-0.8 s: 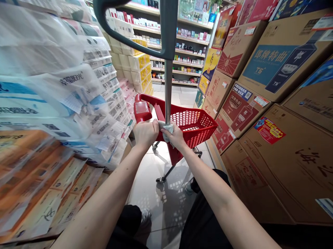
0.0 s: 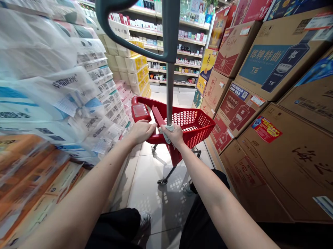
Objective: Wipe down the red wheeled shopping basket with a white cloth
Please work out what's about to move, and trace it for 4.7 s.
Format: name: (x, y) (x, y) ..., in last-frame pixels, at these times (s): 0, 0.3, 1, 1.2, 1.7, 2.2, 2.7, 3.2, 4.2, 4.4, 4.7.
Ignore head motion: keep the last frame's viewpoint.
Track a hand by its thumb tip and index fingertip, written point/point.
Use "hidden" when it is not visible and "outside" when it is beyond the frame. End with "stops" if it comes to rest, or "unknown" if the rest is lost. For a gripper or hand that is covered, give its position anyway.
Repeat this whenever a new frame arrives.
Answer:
red wheeled shopping basket: (174, 124) (174, 124) (174, 123) (172, 123) (167, 124) (167, 122) (166, 122) (165, 122) (169, 123) stops
white cloth: (168, 132) (169, 129) (172, 129) (173, 129) (176, 127) (174, 125) (170, 130) (170, 122) (176, 123) (179, 112) (179, 128)
left hand: (157, 125)/(152, 136) (157, 126)/(154, 137) (160, 127)/(158, 138) (164, 128)/(162, 138) (166, 127)/(163, 136) (164, 127)/(163, 136) (159, 126)/(156, 138) (156, 125)/(159, 129) (160, 123)/(163, 124) (162, 123)/(165, 122) (162, 123)/(165, 121)
right hand: (160, 126)/(164, 130) (166, 127)/(169, 126) (168, 124)/(170, 128) (170, 123)/(172, 130) (176, 124)/(180, 118) (173, 124)/(176, 123) (168, 127)/(170, 128) (170, 119)/(175, 117) (178, 122)/(182, 119) (183, 111)/(187, 108) (181, 125)/(185, 123)

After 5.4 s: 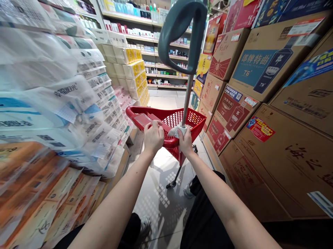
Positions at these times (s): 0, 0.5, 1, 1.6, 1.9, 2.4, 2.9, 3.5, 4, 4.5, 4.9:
white cloth: (177, 131) (176, 130) (176, 131) (185, 129) (183, 128) (193, 136) (184, 130) (176, 130) (174, 129) (183, 132) (181, 127)
left hand: (160, 127)/(163, 125) (160, 127)/(164, 127) (162, 130)/(166, 130) (166, 130)/(166, 128) (152, 125)/(152, 125) (152, 126)/(151, 127) (159, 124)/(158, 126) (162, 124)/(161, 126) (164, 125)/(161, 126) (163, 125)/(163, 127) (162, 124)/(159, 128)
right hand: (179, 129)/(182, 126) (176, 131)/(178, 127) (177, 129)/(179, 128) (184, 125)/(184, 123) (184, 126)/(183, 123) (197, 137)/(195, 133) (185, 127)/(183, 130) (175, 129)/(179, 130) (172, 131)/(175, 127) (181, 125)/(184, 127) (181, 131)/(181, 123)

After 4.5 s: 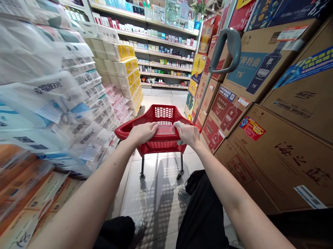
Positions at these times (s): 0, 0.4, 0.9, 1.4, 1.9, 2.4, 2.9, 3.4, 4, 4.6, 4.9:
white cloth: (178, 133) (176, 128) (167, 123) (162, 128) (161, 123) (178, 125) (165, 125) (168, 124) (163, 130) (164, 131) (165, 133)
left hand: (158, 125)/(157, 127) (157, 124)/(154, 128) (155, 127)/(152, 129) (148, 129)/(143, 135) (150, 128)/(146, 135) (151, 128)/(147, 135) (155, 128)/(150, 135) (153, 128)/(150, 137) (146, 131)/(147, 141) (152, 131)/(154, 140) (151, 130)/(153, 140)
right hand: (176, 125)/(179, 128) (177, 131)/(176, 124) (166, 121)/(167, 123) (161, 131)/(161, 124) (161, 124)/(162, 124) (182, 130)/(178, 123) (167, 128)/(166, 123) (169, 123)/(168, 123) (164, 133)/(161, 129) (165, 132)/(163, 129) (168, 138)/(164, 130)

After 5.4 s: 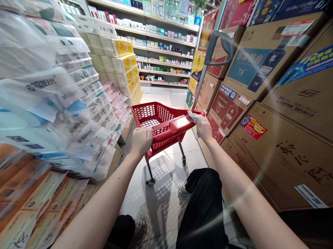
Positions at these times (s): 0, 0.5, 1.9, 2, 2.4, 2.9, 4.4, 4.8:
white cloth: (194, 116) (186, 118) (156, 132) (156, 132) (164, 133) (164, 133) (165, 139) (162, 139)
right hand: (196, 120)/(193, 116) (190, 121)/(187, 117) (154, 139)/(157, 122) (154, 142)/(158, 120) (162, 135)/(160, 118) (163, 122)/(164, 121) (176, 119)/(177, 125) (178, 118)/(178, 125)

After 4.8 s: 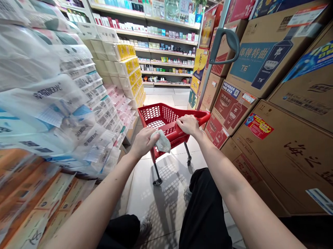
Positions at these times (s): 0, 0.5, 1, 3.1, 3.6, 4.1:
red wheeled shopping basket: (166, 127) (163, 128) (161, 128) (152, 133) (149, 133) (146, 138)
white cloth: (162, 141) (173, 146) (164, 144) (180, 121) (177, 127) hidden
left hand: (158, 134)/(157, 139) (170, 148)/(172, 139) (161, 138)/(164, 136) (181, 120)/(179, 114) (178, 127)/(179, 120) unknown
right hand: (178, 120)/(178, 126) (183, 119)/(183, 122) (186, 117)/(186, 122) (187, 119)/(191, 110) (184, 118)/(188, 110) (183, 120)/(187, 112)

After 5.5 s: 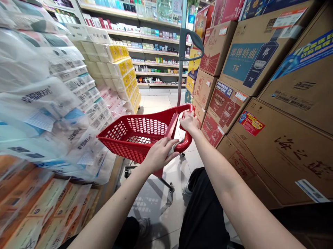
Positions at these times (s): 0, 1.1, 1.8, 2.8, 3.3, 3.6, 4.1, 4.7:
red wheeled shopping basket: (147, 135) (151, 135) (151, 135) (154, 132) stops
white cloth: (173, 147) (174, 142) (176, 142) (170, 143) (161, 141) (155, 140) (161, 144) (163, 142)
left hand: (178, 153)/(180, 140) (170, 149)/(175, 138) (174, 149)/(177, 137) (166, 150)/(168, 136) (160, 142)/(162, 134) (154, 140)/(158, 134) (160, 144)/(163, 137) (161, 143)/(163, 137)
right hand: (182, 118)/(186, 111) (187, 117)/(192, 111) (183, 119)/(182, 115) (176, 130)/(178, 132) (176, 127)/(177, 130) (171, 132)/(174, 135) (176, 134)/(178, 136) (167, 137)/(175, 142)

